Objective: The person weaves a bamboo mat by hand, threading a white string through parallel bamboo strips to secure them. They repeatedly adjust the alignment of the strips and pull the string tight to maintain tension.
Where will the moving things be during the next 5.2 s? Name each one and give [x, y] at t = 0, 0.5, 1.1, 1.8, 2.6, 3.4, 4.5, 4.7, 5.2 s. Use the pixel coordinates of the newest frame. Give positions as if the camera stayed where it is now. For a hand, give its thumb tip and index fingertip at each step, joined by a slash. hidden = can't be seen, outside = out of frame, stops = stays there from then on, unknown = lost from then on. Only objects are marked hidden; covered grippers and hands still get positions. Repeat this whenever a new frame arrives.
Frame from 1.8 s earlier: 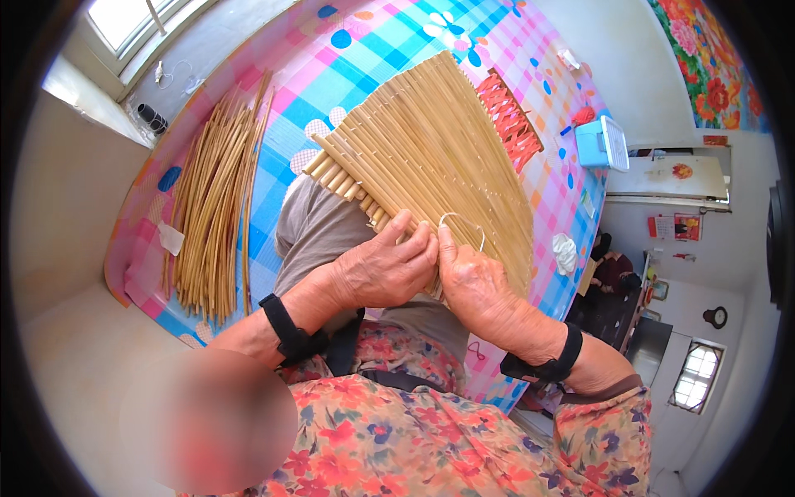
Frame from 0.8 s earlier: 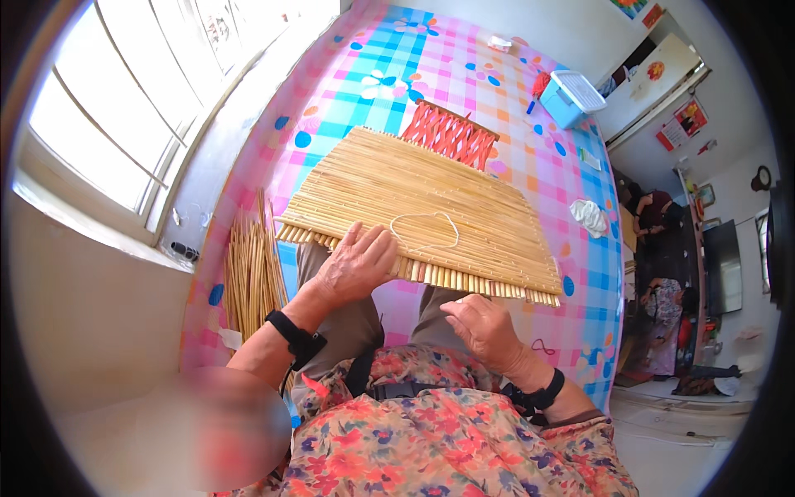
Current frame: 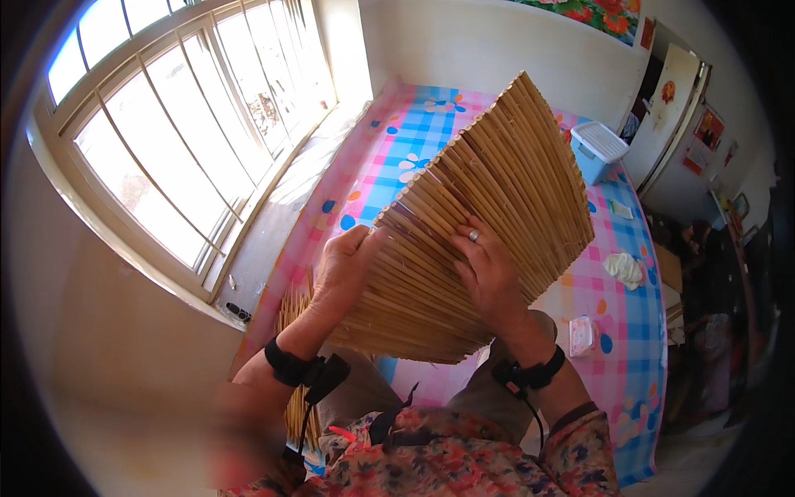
woven bamboo mat: [466, 236] [439, 250] [461, 265] [532, 305] [521, 277] [438, 297] [462, 294] [468, 295] [481, 292]
long metal needle: hidden hidden [412, 312] [469, 346] [509, 291] hidden hidden hidden hidden
left hand: [383, 231]/[371, 254] [359, 253]/[355, 276] [393, 278]/[379, 282] [485, 307]/[464, 291] [520, 253]/[493, 234] [439, 375]/[446, 357] [433, 348]/[438, 330] [445, 343]/[450, 322] [457, 342]/[458, 316]
right hand: [457, 268]/[457, 239] [438, 271]/[432, 256] [481, 283]/[475, 268] [500, 332]/[493, 309] [515, 301]/[512, 285] [481, 369]/[476, 349] [464, 334]/[469, 312] [466, 334]/[467, 314] [466, 342]/[463, 336]

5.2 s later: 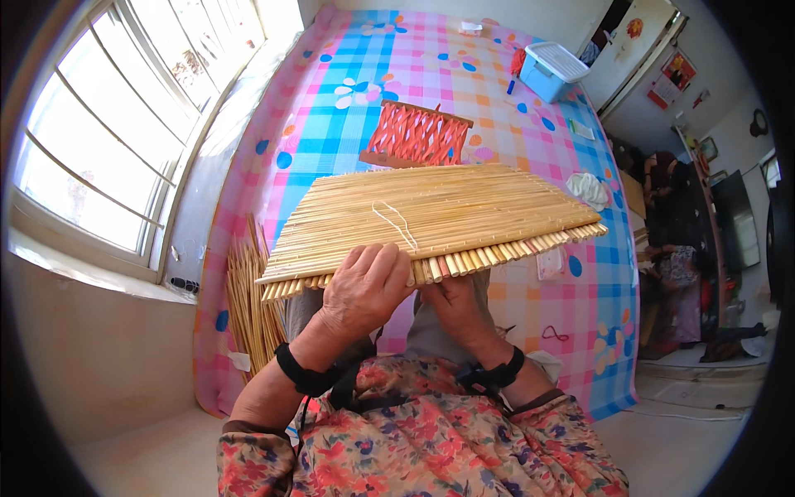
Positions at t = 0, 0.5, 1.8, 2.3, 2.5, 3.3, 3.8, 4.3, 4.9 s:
woven bamboo mat: [429, 221] [432, 223] [437, 215] [442, 195] [450, 166] [442, 151] [445, 127] [434, 112] [438, 113]
white string: [396, 224] [401, 228] [471, 300] [454, 251] [475, 239] [497, 174] [471, 200] [474, 219] [451, 151]
long metal needle: hidden hidden hidden [468, 271] [474, 263] [495, 231] hidden hidden hidden
left hand: [407, 284]/[404, 253] [410, 285]/[414, 262] [432, 283]/[436, 251] [438, 249]/[438, 213] [441, 198]/[425, 185] [393, 181]/[388, 150] [374, 150]/[355, 144] [371, 125]/[350, 128] [366, 135]/[348, 134]
right hand: [419, 280]/[414, 273] [418, 289]/[414, 277] [498, 314]/[505, 287] [473, 287]/[467, 287] [483, 247]/[464, 263] [526, 182]/[503, 198] [518, 229]/[508, 236] [566, 275]/[560, 272] [630, 201]/[627, 193]

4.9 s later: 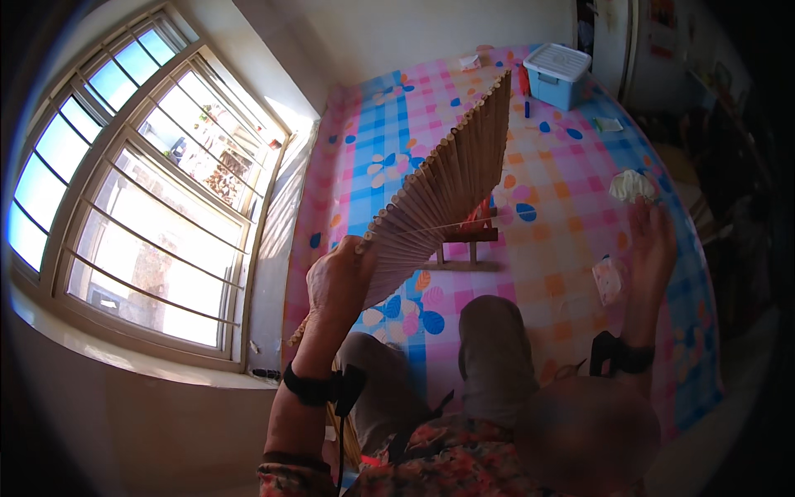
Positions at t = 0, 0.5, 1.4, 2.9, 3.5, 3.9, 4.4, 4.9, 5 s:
woven bamboo mat: [432, 201] [422, 198] [399, 192] [459, 291] [462, 292] [454, 292] [449, 295] stops
white string: [466, 222] [449, 263] hidden [484, 381] [490, 380] [484, 375] [486, 379] [507, 386] [504, 387]
left hand: [371, 247]/[359, 247] [350, 251]/[341, 249] [333, 256]/[328, 253] [439, 364]/[437, 338] [439, 363]/[436, 336] [437, 361]/[432, 333] [436, 361]/[433, 335] [433, 364]/[427, 339] [434, 364]/[428, 340]
right hand: [658, 209]/[654, 199] [449, 228]/[440, 219] [376, 262]/[354, 243] [488, 374]/[482, 361] [494, 378]/[484, 367] [487, 360]/[483, 358] [489, 359]/[482, 336] [496, 368]/[502, 380] [495, 371]/[504, 385]

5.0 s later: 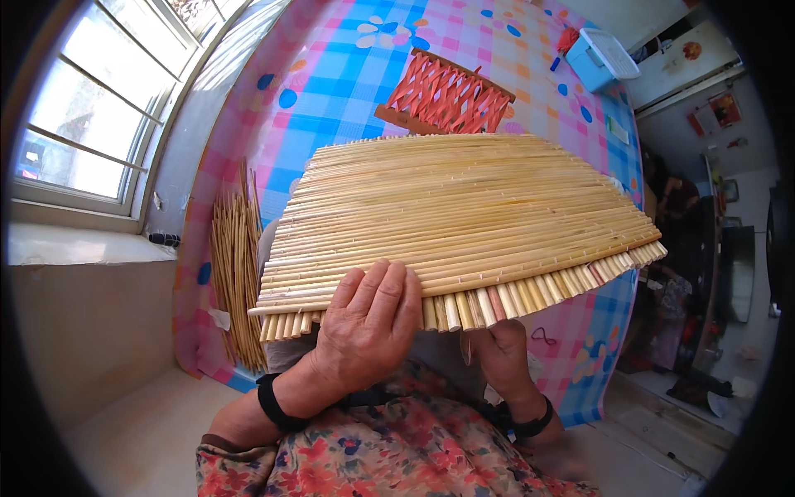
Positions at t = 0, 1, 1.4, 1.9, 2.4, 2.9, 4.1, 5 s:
woven bamboo mat: [447, 224] [444, 228] [449, 223] [452, 185] [508, 110] [502, 64] [494, 70] [496, 70]
white string: [468, 352] hidden hidden [444, 300] [456, 169] hidden hidden hidden
long metal needle: hidden hidden hidden [452, 314] [466, 166] [421, 111] stops
left hand: [406, 307]/[410, 275] [407, 305]/[413, 277] [436, 316]/[415, 269] [422, 269]/[389, 234] [405, 126]/[380, 120] [370, 84]/[348, 97] [371, 93]/[349, 105] [375, 95]/[352, 108]
right hand: [464, 330]/[467, 348] [462, 331]/[475, 288] [453, 319]/[475, 274] [469, 325]/[464, 317] [473, 210]/[467, 186] [435, 144]/[432, 116] [432, 142]/[427, 119] [436, 146]/[427, 122]

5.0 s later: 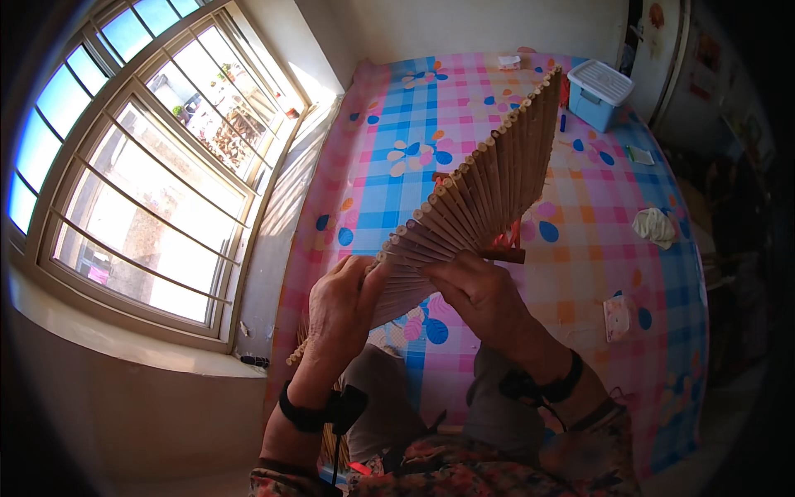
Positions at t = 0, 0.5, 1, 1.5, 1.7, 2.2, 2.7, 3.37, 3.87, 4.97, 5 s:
woven bamboo mat: [466, 209] [464, 209] [463, 213] [472, 281] [486, 308] [490, 322] [485, 327] stops
white string: hidden hidden hidden [463, 347] [477, 369] [505, 410] [512, 412] hidden hidden hidden hidden
left hand: [383, 265]/[375, 271] [381, 264]/[374, 273] [386, 276]/[374, 278] [439, 339]/[421, 325] [451, 374]/[446, 354] [462, 398]/[459, 371] [459, 397]/[460, 372] [459, 400]/[459, 376] [462, 404]/[459, 381] [464, 397]/[458, 378] [465, 396]/[457, 378]
right hand: [436, 285]/[427, 269] [434, 285]/[425, 269] [437, 289]/[427, 274] [476, 339]/[463, 326] [495, 378]/[489, 368] [504, 404]/[505, 403] [508, 403]/[510, 401] [520, 410]/[526, 422] [519, 419]/[526, 432] [512, 402]/[516, 372] [511, 403]/[514, 372]

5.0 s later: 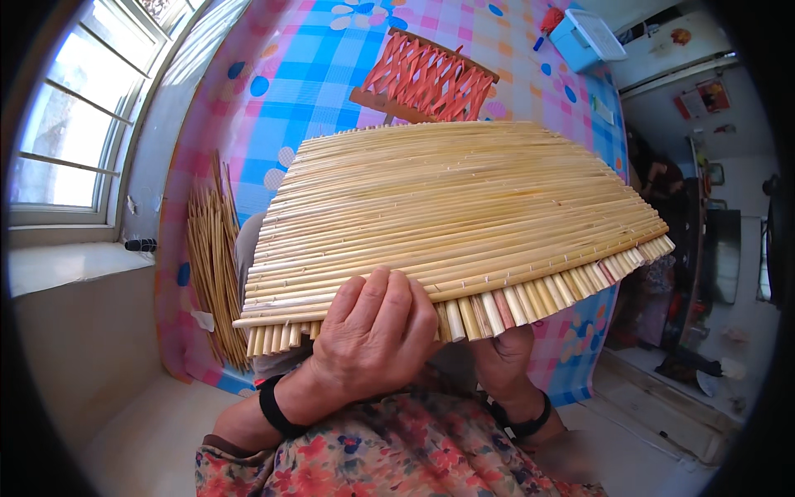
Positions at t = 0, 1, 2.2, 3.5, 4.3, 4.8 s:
woven bamboo mat: [445, 221] [445, 218] [497, 62] [490, 142] [477, 234] [471, 237]
white string: hidden [440, 326] hidden [446, 226] hidden hidden
left hand: [420, 313]/[411, 286] [419, 305]/[403, 274] [344, 88]/[320, 94] [396, 223]/[381, 201] [410, 329]/[426, 297] [418, 334]/[427, 302]
right hand: [461, 321]/[469, 283] [451, 317]/[450, 302] [420, 151]/[425, 118] [455, 233]/[447, 205] [470, 339]/[463, 333] [465, 334]/[473, 297]

